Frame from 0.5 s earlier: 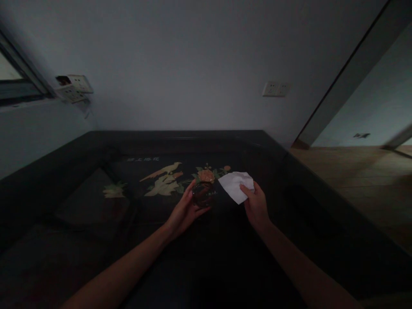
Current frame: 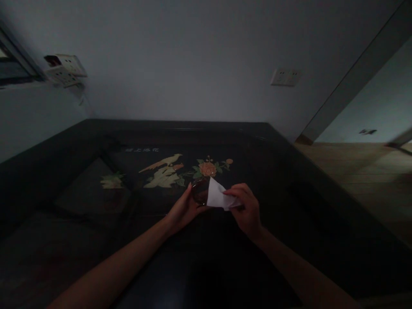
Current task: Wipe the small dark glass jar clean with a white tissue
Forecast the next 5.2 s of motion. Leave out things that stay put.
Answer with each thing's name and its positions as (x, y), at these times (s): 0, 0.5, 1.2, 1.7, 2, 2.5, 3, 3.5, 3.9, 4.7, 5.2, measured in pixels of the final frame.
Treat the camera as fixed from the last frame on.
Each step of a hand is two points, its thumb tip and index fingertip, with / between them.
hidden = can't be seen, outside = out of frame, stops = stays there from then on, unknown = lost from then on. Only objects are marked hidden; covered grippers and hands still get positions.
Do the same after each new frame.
white tissue: (220, 196) (208, 202) (204, 205) (211, 198) (215, 194) (211, 199) (206, 211) (211, 205) (209, 206) (211, 203) (213, 199)
left hand: (193, 184)/(206, 182) (196, 184)/(209, 185) (198, 186)/(203, 181) (196, 186)/(206, 183) (196, 187)/(206, 184) (194, 183)/(208, 183) (198, 187)/(210, 188) (199, 188)/(207, 187) (203, 192)/(207, 184) (202, 190)/(207, 187) (198, 188)/(205, 186)
right hand: (232, 201)/(224, 195) (216, 216)/(203, 204) (202, 218)/(197, 196) (219, 206)/(204, 201) (225, 202)/(213, 190) (223, 209)/(207, 202) (205, 218)/(198, 203) (213, 211)/(206, 201) (210, 213)/(201, 201) (215, 213)/(201, 202) (215, 208)/(206, 201)

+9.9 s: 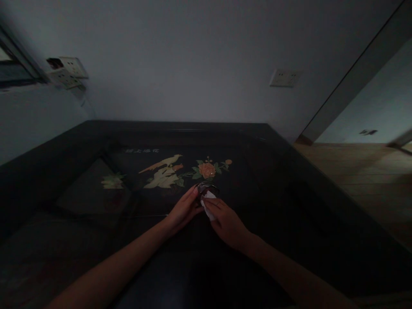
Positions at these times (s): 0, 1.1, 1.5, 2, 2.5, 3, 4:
white tissue: (209, 204) (204, 207) (211, 199) (206, 208) (211, 196) (209, 208) (208, 208)
right hand: (212, 217)/(199, 201) (208, 218)/(197, 200) (214, 207)/(203, 201) (210, 218)/(199, 202) (217, 206)/(203, 202) (212, 217)/(199, 203) (212, 215)/(200, 202)

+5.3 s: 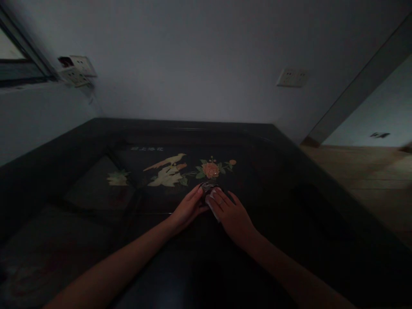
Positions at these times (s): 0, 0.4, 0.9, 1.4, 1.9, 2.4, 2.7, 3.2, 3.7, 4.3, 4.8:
white tissue: (214, 203) (209, 212) (213, 204) (210, 212) (216, 204) (208, 211) (214, 202) (216, 211) (216, 209) (211, 205) (215, 198)
left hand: (203, 189)/(209, 185) (205, 189)/(208, 184) (204, 189)/(209, 184) (204, 189)/(209, 184) (205, 188)/(210, 186) (204, 189)/(209, 185) (203, 188)/(209, 185) (205, 193)/(210, 185) (211, 205)/(213, 191) (200, 188)/(211, 189) (203, 190)/(210, 186)
right hand: (217, 209)/(206, 199) (211, 218)/(203, 199) (218, 208)/(207, 199) (210, 220)/(203, 201) (219, 208)/(207, 200) (212, 221)/(204, 200) (216, 212)/(204, 201) (220, 215)/(207, 199) (218, 209)/(209, 198) (216, 212)/(204, 202) (219, 207)/(209, 200)

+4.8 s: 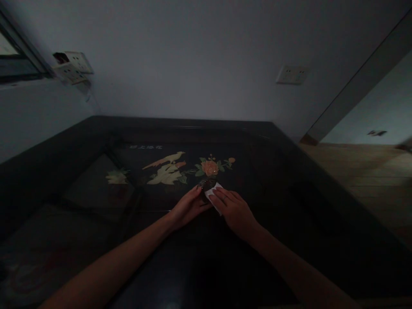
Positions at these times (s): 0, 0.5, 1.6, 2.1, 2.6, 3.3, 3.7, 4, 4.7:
white tissue: (214, 196) (213, 200) (213, 200) (216, 201) (213, 207) (219, 197) (214, 200) stops
right hand: (219, 205)/(208, 198) (216, 211)/(204, 198) (217, 210)/(205, 199) (218, 208)/(207, 202) (217, 214)/(203, 200) (220, 205)/(208, 196) (210, 214)/(203, 198) (218, 206)/(205, 197) (218, 208)/(203, 197)

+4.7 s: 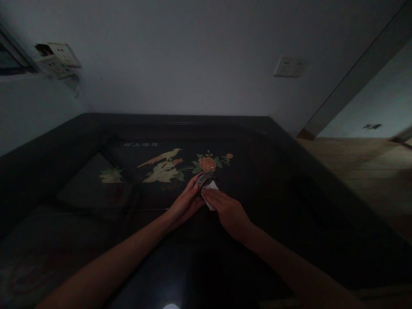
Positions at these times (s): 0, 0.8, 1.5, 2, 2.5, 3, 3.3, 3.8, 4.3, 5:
white tissue: (210, 195) (207, 198) (207, 201) (211, 194) (205, 202) (211, 197) (205, 203) (209, 198) (209, 200) (212, 195)
right hand: (216, 204)/(200, 193) (211, 207)/(197, 195) (209, 209)/(198, 192) (214, 204)/(203, 195) (205, 208)/(198, 191) (215, 205)/(203, 196) (207, 208)/(198, 192) (207, 216)/(199, 195) (213, 208)/(199, 195) (218, 202)/(204, 195)

